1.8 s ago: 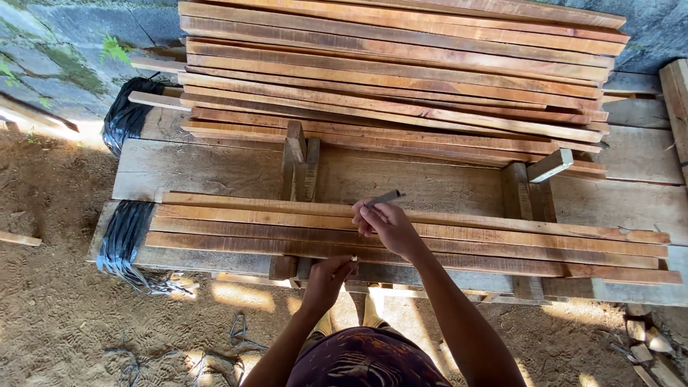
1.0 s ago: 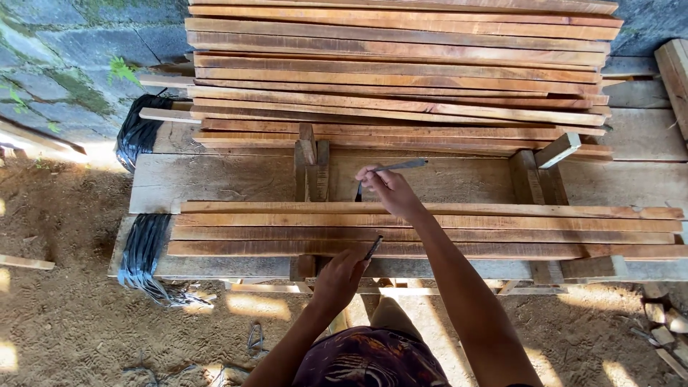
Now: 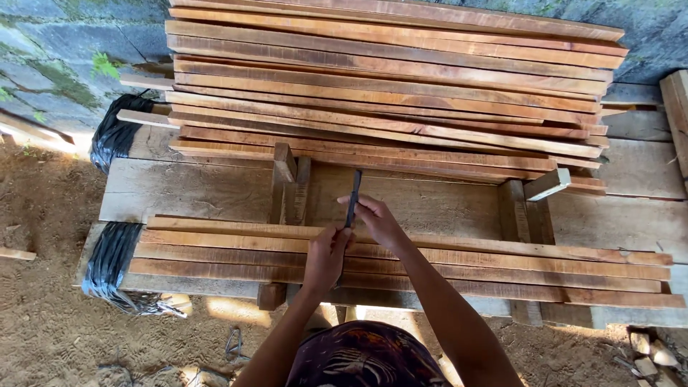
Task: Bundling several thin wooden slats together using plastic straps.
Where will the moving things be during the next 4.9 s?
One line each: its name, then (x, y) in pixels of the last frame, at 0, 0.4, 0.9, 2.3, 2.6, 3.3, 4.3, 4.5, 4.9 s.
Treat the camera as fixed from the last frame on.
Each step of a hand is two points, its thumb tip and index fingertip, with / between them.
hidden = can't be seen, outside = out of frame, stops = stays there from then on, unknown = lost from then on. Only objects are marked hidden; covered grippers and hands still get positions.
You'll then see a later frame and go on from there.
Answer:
black plastic strap: (350, 215) (346, 224) (344, 246) (334, 232) (335, 238) stops
left hand: (345, 229)/(353, 227) (347, 226)/(348, 228) (340, 228)/(348, 232) (300, 202)/(320, 207) (314, 211)/(323, 213) (312, 240)/(325, 259) (321, 255)/(324, 240) (313, 255)/(323, 243) (311, 222)/(321, 238)
right hand: (355, 202)/(341, 195) (354, 219)/(350, 220) (352, 230)/(345, 227) (342, 200)/(343, 202) (340, 187)/(334, 194) (329, 193)/(333, 203) (333, 200)/(328, 211) (347, 197)/(340, 206) (346, 193)/(354, 202)

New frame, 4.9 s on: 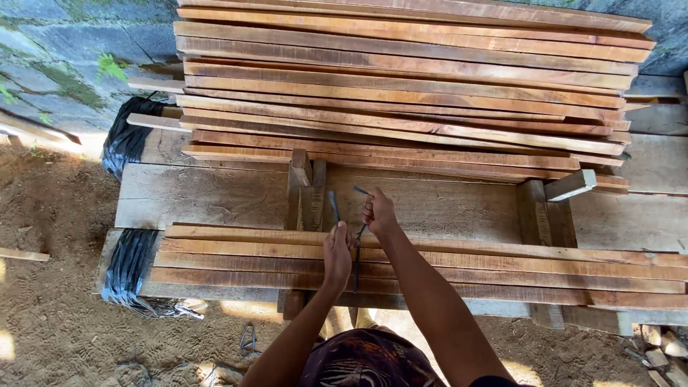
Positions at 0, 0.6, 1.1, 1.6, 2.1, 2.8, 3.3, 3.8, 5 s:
left hand: (338, 223)/(348, 240) (345, 234)/(358, 252) (352, 228)/(358, 248) (348, 246)/(358, 263) (360, 247)/(367, 262) (352, 248)/(360, 268) (360, 249)/(364, 264) (352, 243)/(356, 265) (363, 218)/(366, 230)
right hand: (370, 192)/(378, 201) (340, 204)/(350, 208) (356, 197)/(360, 207) (357, 192)/(359, 203) (351, 196)/(353, 209) (358, 193)/(360, 206) (350, 197)/(352, 211) (377, 186)/(375, 197) (367, 252)/(362, 244)

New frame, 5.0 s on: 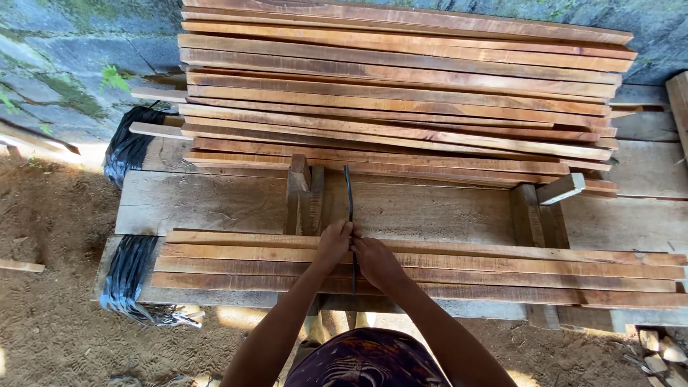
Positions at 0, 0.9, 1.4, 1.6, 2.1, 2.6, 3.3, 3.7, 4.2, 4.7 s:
black plastic strap: (353, 236) (356, 253) (357, 246) (355, 249) (357, 250) (357, 252) (352, 253) (355, 248) (356, 234) (356, 230)
left hand: (353, 221)/(356, 233) (361, 240)/(357, 233) (361, 237)/(355, 240) (359, 237)/(356, 238) (356, 244)/(353, 229) (353, 234)/(351, 231) (353, 238)/(350, 236) (357, 237)/(352, 237) (352, 242)/(351, 248) (357, 246)/(353, 252)
right hand: (358, 254)/(353, 247) (336, 203)/(340, 222) (363, 245)/(360, 231) (358, 242)/(356, 234) (360, 239)/(358, 232) (357, 236)/(359, 236) (357, 235)/(365, 234) (357, 234)/(364, 233) (351, 218)/(355, 219) (354, 211)/(352, 212)

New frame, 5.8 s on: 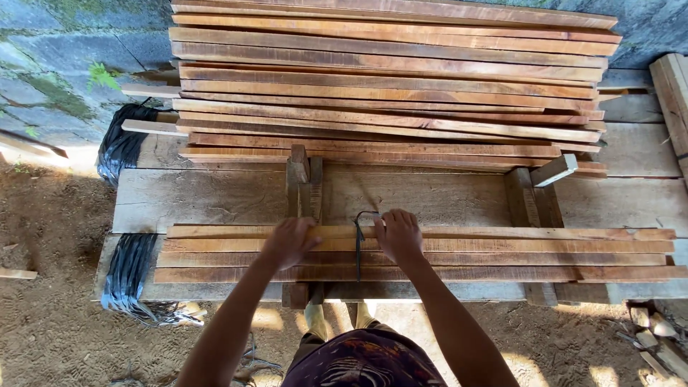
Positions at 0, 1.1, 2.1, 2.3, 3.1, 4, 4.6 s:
black plastic strap: hidden hidden hidden hidden hidden (162, 269) (354, 256)
bundle of thin wooden slats: (409, 254) (406, 250) (417, 240) stops
left hand: (319, 236)/(311, 228) (288, 240)/(282, 218) (187, 266)/(187, 262) (174, 270)/(174, 260) (162, 258)/(166, 259) (159, 295)/(166, 282) (352, 280)/(358, 262)
right hand: (375, 218)/(384, 219) (385, 230)/(392, 221) (341, 248)/(365, 221) (341, 248)/(364, 221) (338, 250)/(361, 222) (334, 255)/(357, 225) (381, 284)/(371, 267)

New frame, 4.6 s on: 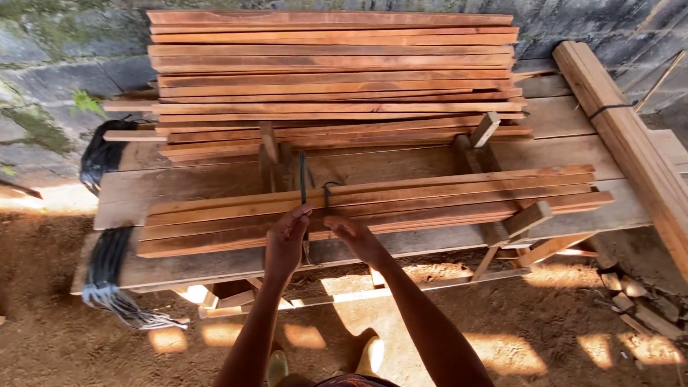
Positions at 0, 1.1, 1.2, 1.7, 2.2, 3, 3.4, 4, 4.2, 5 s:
black plastic strap: (303, 199) (411, 162) (419, 162) (498, 158) (553, 149) (612, 191) (539, 163) (540, 175) (538, 177) (591, 190)
left hand: (304, 219)/(307, 205) (381, 159)/(381, 158) (381, 159)/(382, 158) (476, 159)/(476, 160) (520, 156)/(523, 157) (599, 188)/(598, 190) (567, 236)/(571, 216) (550, 216)/(544, 222) (546, 221)/(542, 223) (559, 226)/(566, 217)
right hand: (333, 228)/(325, 219) (450, 168)/(444, 164) (454, 169)/(449, 162) (519, 154)/(507, 147) (580, 149)/(570, 146) (575, 152)/(566, 151) (538, 166)/(529, 171) (546, 161)/(533, 167) (536, 169)/(531, 176) (589, 155)/(581, 160)

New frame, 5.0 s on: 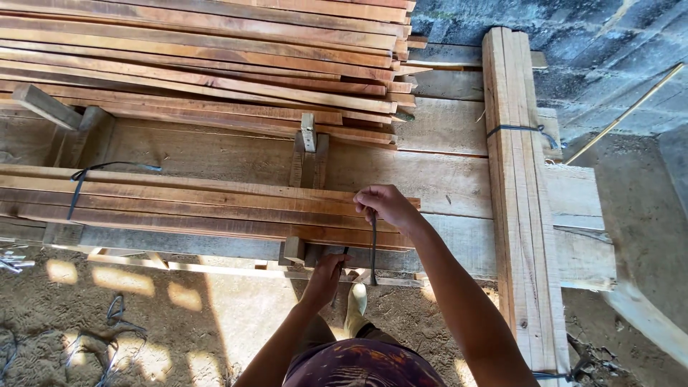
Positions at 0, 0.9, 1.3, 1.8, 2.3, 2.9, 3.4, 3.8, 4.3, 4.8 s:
black plastic strap: (373, 236) (348, 246) (345, 211) (346, 201) (351, 203) (350, 203) (355, 206) (347, 222) (350, 220) (349, 209)
left hand: (338, 267)/(351, 258) (340, 279)/(347, 272) (348, 199)/(353, 195) (345, 201)/(346, 196) (354, 197)/(350, 198) (357, 197)/(352, 198) (360, 205)/(357, 205) (351, 205)/(350, 214) (354, 190)/(357, 200) (330, 191)/(329, 205)
right hand: (360, 197)/(356, 201) (349, 214)/(345, 206) (357, 187)/(348, 184) (355, 177)/(349, 179) (358, 191)/(362, 189) (356, 198)/(357, 189) (363, 185)/(363, 186) (363, 213)/(357, 210) (360, 204)/(352, 198) (369, 202)/(365, 199)

